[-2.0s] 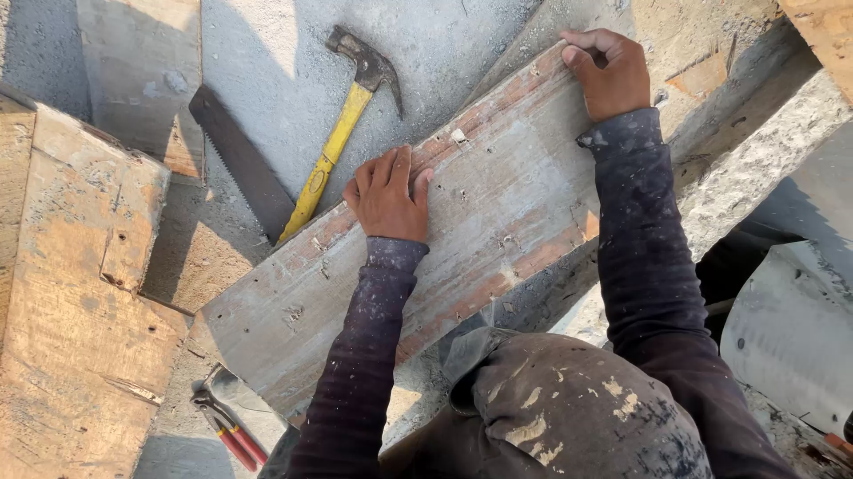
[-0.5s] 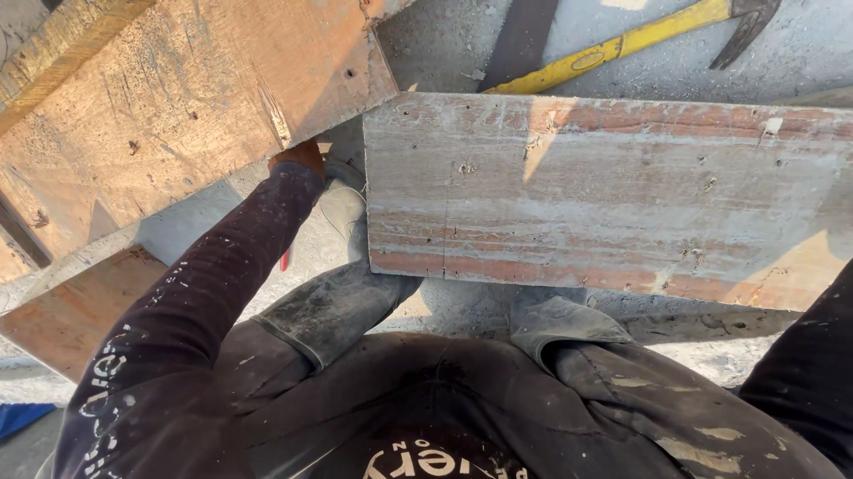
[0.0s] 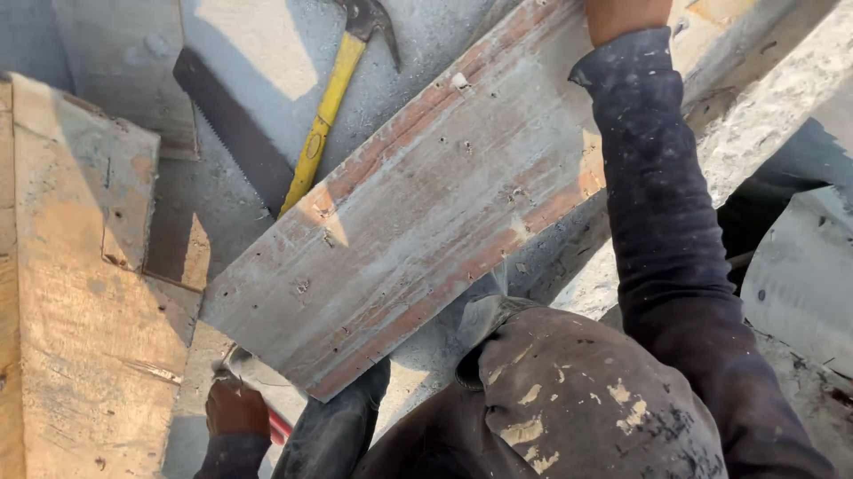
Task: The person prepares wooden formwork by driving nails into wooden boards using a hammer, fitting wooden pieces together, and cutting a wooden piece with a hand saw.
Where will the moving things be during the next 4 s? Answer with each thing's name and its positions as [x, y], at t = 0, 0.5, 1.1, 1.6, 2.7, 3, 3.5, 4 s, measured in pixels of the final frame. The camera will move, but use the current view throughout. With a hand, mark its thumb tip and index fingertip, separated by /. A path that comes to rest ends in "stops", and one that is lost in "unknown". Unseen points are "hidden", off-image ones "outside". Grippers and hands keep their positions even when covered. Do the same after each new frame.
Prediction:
weathered grey plywood board: hidden [467, 185] [470, 187] [490, 189] [450, 177] [449, 167] [455, 183] [460, 180]
yellow-handled claw hammer: [333, 93] [333, 93] [333, 93] [333, 93] [366, 36] outside outside outside
left hand: [246, 386]/[235, 383] [527, 73]/[538, 54] outside outside [376, 39]/[351, 12] outside outside outside

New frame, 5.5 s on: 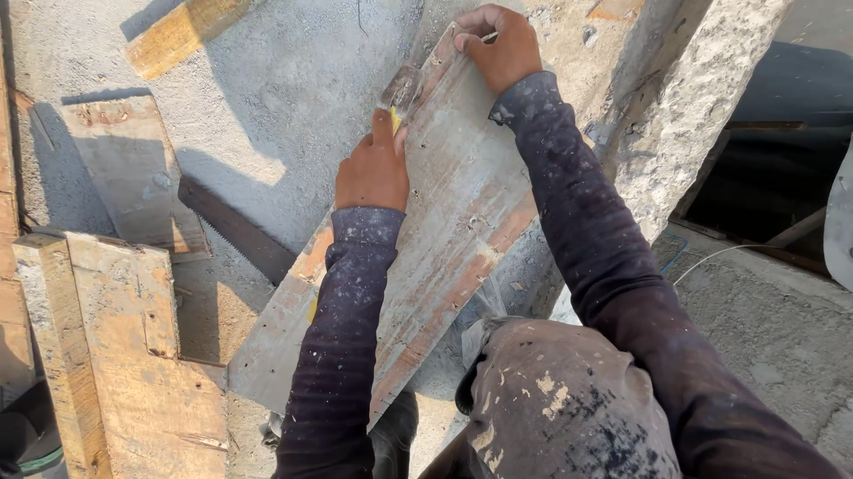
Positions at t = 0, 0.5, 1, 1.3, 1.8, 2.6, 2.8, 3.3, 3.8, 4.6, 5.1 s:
weathered grey plywood board: [413, 226] [407, 242] [408, 241] [406, 247] [395, 250] [404, 232] [410, 242] [400, 230] [409, 223] [399, 234] [428, 219]
yellow-handled claw hammer: [380, 157] [377, 160] [379, 151] [396, 123] [395, 74] [398, 72] [416, 114] [387, 80] [372, 52] [228, 425] outside
left hand: [401, 134]/[378, 110] [401, 139]/[378, 116] [396, 136]/[368, 108] [414, 105]/[396, 74] [416, 42]/[394, 15] [414, 77]/[387, 53] [433, 91]/[411, 63] [406, 60]/[371, 38] [403, 48]/[365, 31] [266, 344]/[244, 352] outside
right hand: [463, 38]/[470, 22] [459, 45]/[494, 71] [469, 48]/[491, 67] [463, 50]/[479, 71] [461, 41]/[475, 57] [461, 61]/[477, 84] [459, 53]/[473, 74] [448, 44]/[467, 56] [450, 37]/[462, 56] [423, 31]/outside unknown

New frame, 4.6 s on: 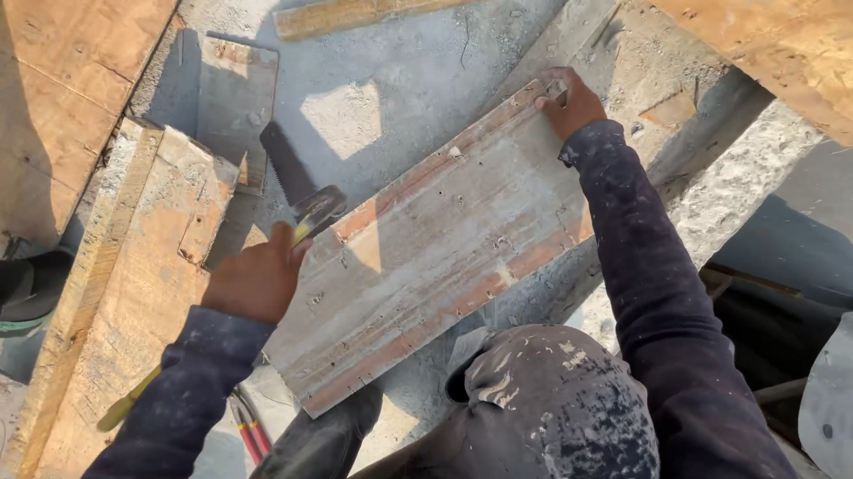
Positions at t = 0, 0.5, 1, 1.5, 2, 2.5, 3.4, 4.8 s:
weathered grey plywood board: [433, 239] [457, 245] [477, 250] [435, 284] [421, 305] [413, 301] [356, 351] [346, 344]
yellow-handled claw hammer: [253, 279] outside outside outside outside stops
left hand: [307, 245]/[281, 245] outside outside outside [239, 457]/[229, 448] [211, 433]/[208, 389] [339, 417]/[337, 360] [334, 395]/[311, 357]

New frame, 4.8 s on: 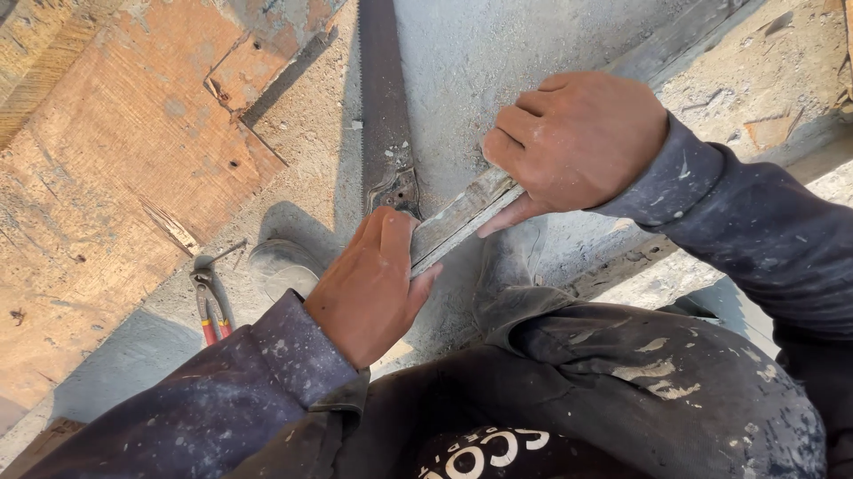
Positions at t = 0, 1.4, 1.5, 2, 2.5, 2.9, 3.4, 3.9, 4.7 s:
weathered grey plywood board: [467, 220] [540, 215] [537, 214] [552, 213] [507, 166] [507, 168] [545, 211] [550, 213] [567, 218]
small steel nail: hidden hidden hidden hidden hidden [172, 260] [199, 271] [513, 121] [507, 116]
left hand: [435, 274]/[408, 226] [520, 109]/[494, 111] [511, 108]/[487, 111] [484, 131]/[493, 100] [152, 288]/[152, 278] [167, 272]/[154, 269] [201, 287]/[188, 278] [524, 124]/[528, 112] [508, 126]/[517, 108]
right hand: [499, 231]/[520, 145] [539, 162]/[582, 157] [531, 161]/[574, 166] [542, 155]/[582, 151] [573, 117]/[571, 118] [581, 118]/[581, 119] [593, 138]/[600, 117] [575, 134]/[580, 112] [520, 122]/[530, 112]

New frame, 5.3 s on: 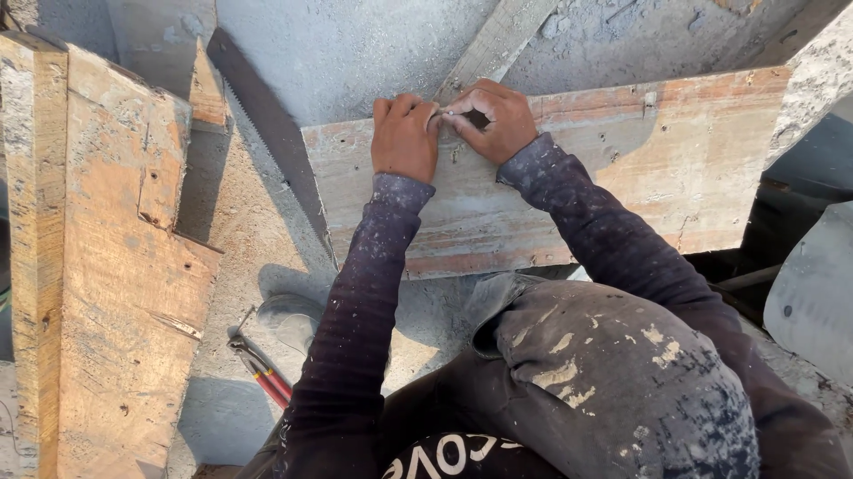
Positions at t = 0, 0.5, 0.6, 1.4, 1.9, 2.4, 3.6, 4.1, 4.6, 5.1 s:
weathered grey plywood board: [540, 180] [534, 183] [537, 182] [476, 207] [500, 177] [446, 204] [576, 210] stops
yellow-handled claw hammer: [280, 438] [280, 438] [280, 438] [280, 438] [280, 438] outside [468, 249] [462, 246] [460, 243] [460, 251]
small steel nail: [441, 113] [442, 112] [441, 110] [414, 139] hidden hidden [468, 136] stops
left hand: [435, 120]/[436, 110] [437, 118]/[437, 111] [438, 120]/[438, 109] [288, 373]/[266, 356] [311, 395]/[267, 408] [380, 408]/[351, 424] [424, 210]/[402, 201] [429, 209]/[406, 205] stops
right hand: [448, 119]/[458, 111] [448, 118]/[459, 112] [447, 114]/[459, 109] [423, 145]/[433, 143] [493, 122]/[491, 118] [423, 140]/[433, 142] [471, 142]/[485, 142] [468, 142]/[480, 131] [472, 141]/[484, 140] [471, 142]/[482, 140]

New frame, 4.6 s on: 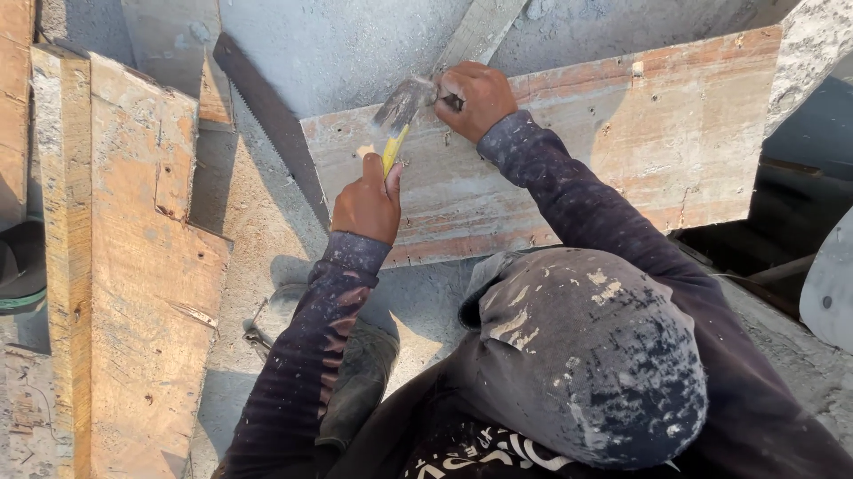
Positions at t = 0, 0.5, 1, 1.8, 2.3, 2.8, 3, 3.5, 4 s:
weathered grey plywood board: [546, 156] [546, 158] [546, 150] [538, 148] [534, 149] [536, 142] [537, 140] [542, 143] [549, 137]
yellow-handled claw hammer: [384, 166] [380, 172] [384, 162] [387, 159] [390, 157] [400, 150] [396, 150] [397, 157] [419, 154]
left hand: [398, 171]/[376, 170] [395, 174]/[374, 172] [402, 170]/[380, 168] [397, 168]/[375, 168] [398, 161]/[375, 161] [403, 158]/[377, 150] [404, 158]/[379, 156] [402, 165]/[382, 163] [414, 164]/[394, 160]
right hand: [437, 100]/[449, 98] [437, 102]/[447, 98] [441, 101]/[453, 92] [475, 55]/[494, 46] [471, 61]/[498, 89] stops

